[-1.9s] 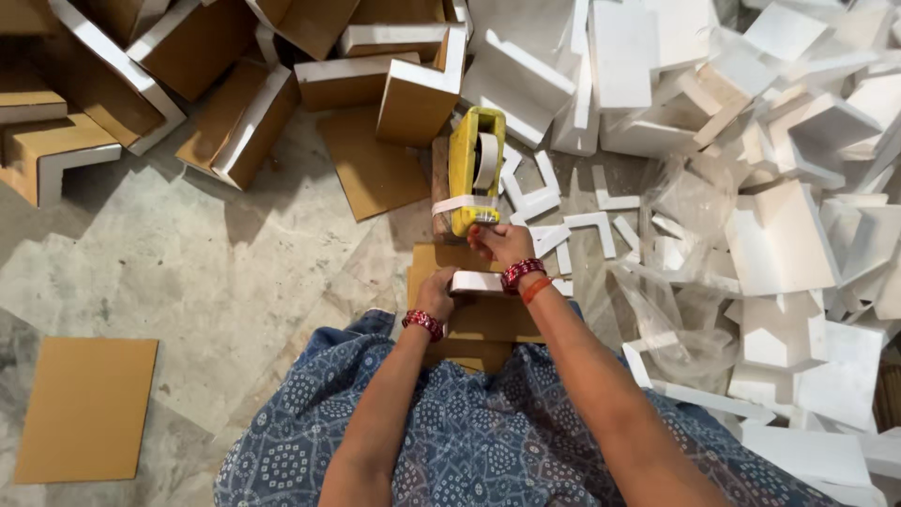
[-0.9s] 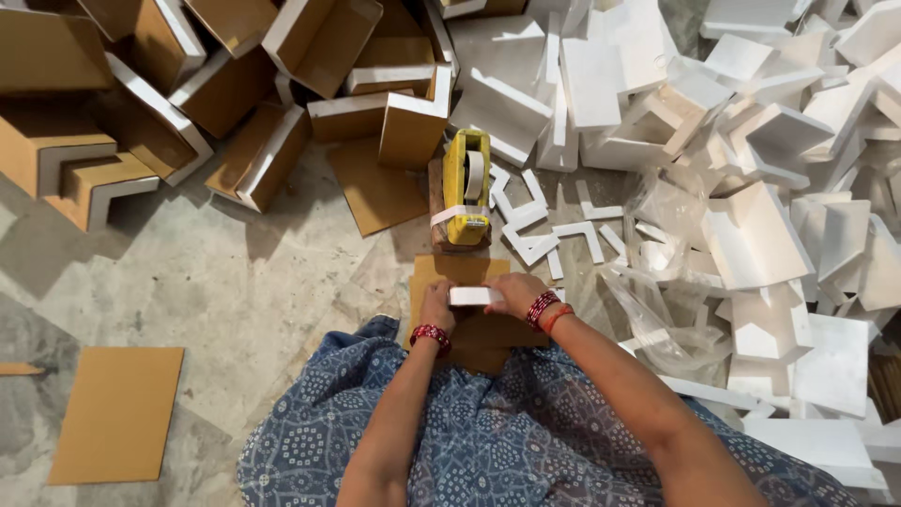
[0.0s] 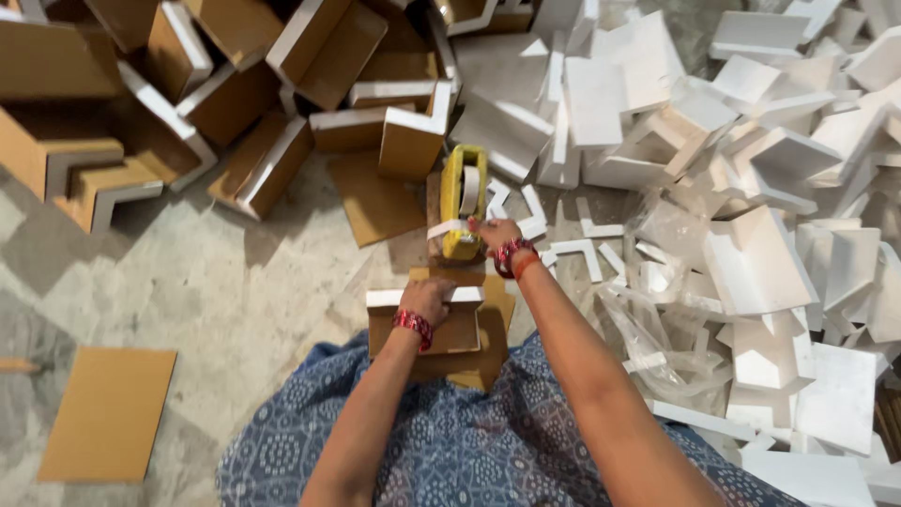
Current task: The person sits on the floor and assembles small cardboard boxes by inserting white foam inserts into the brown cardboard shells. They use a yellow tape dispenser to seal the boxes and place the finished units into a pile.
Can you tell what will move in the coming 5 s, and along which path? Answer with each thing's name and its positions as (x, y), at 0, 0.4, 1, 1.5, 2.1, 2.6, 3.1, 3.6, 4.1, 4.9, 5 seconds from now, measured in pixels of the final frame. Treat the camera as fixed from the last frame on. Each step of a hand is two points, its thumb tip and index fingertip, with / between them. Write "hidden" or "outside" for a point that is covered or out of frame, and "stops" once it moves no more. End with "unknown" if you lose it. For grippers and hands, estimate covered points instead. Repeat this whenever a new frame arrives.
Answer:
left hand: (445, 303)/(455, 287) (443, 304)/(452, 287) (442, 306)/(451, 289) (447, 301)/(453, 282) (448, 296)/(454, 276) (445, 292)/(457, 256) (447, 281)/(457, 265) (455, 288)/(462, 272) (451, 285)/(461, 268) (450, 290)/(463, 270) (452, 294)/(462, 272)
right hand: (471, 223)/(482, 235) (479, 326)/(475, 324) (474, 251)/(477, 261) (486, 277)/(484, 280) (490, 273)/(503, 275) (489, 278)/(496, 273) (485, 285)/(498, 281) (479, 285)/(496, 285) (483, 302)/(488, 282) (481, 266)/(476, 267) (480, 268)/(475, 270)

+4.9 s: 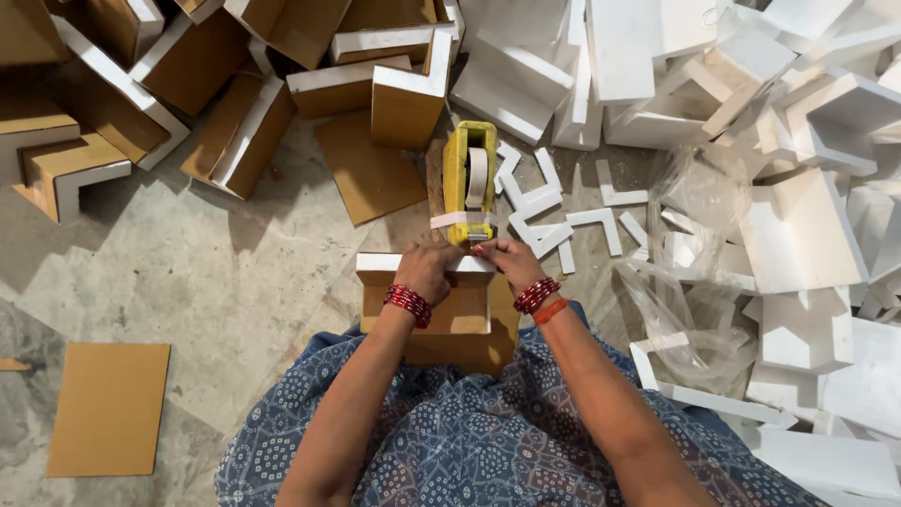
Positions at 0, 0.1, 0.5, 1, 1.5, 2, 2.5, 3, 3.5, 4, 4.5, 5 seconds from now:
cardboard and white foam corner piece: (427, 293) (429, 295) (427, 294) (427, 293) (427, 296) (423, 299) (425, 300) (419, 297) (401, 303) (430, 334) (431, 339) (437, 334)
left hand: (450, 279)/(463, 257) (451, 282)/(462, 259) (449, 277)/(460, 257) (449, 282)/(460, 258) (447, 279)/(461, 259) (444, 276)/(459, 265) (447, 279)/(464, 258) (444, 284)/(459, 261) (439, 278)/(450, 277) (454, 318)/(465, 302) (460, 324)/(469, 312) (464, 329)/(473, 315)
right hand: (483, 248)/(478, 250) (483, 251)/(477, 252) (484, 250)/(480, 251) (481, 255)/(480, 260) (486, 245)/(475, 247) (489, 237)/(484, 253) (481, 239)/(470, 241) (475, 251)/(471, 258) (467, 274)/(474, 281) (483, 294)/(480, 295) (475, 302)/(480, 307) (487, 293)/(489, 300)

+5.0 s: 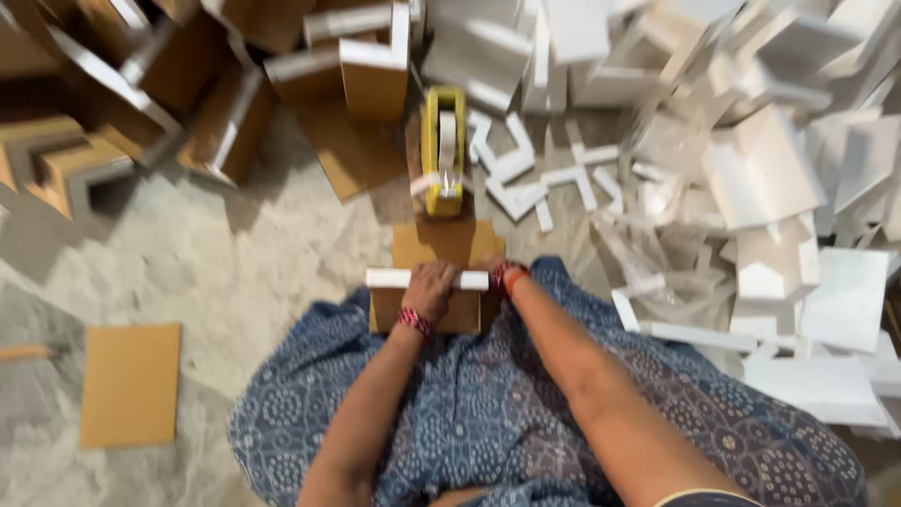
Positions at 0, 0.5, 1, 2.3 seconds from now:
cardboard and white foam corner piece: (427, 299) (424, 294) (427, 302) (444, 327)
roll of clear tape: (446, 138) (446, 138) (446, 138) (479, 261)
left hand: (449, 288)/(457, 274) (448, 282)/(454, 259) (405, 274)/(381, 240) (424, 292)/(407, 259)
right hand: (473, 257)/(475, 264) (469, 267)/(470, 265) (467, 234)/(472, 212) (516, 262)/(504, 257)

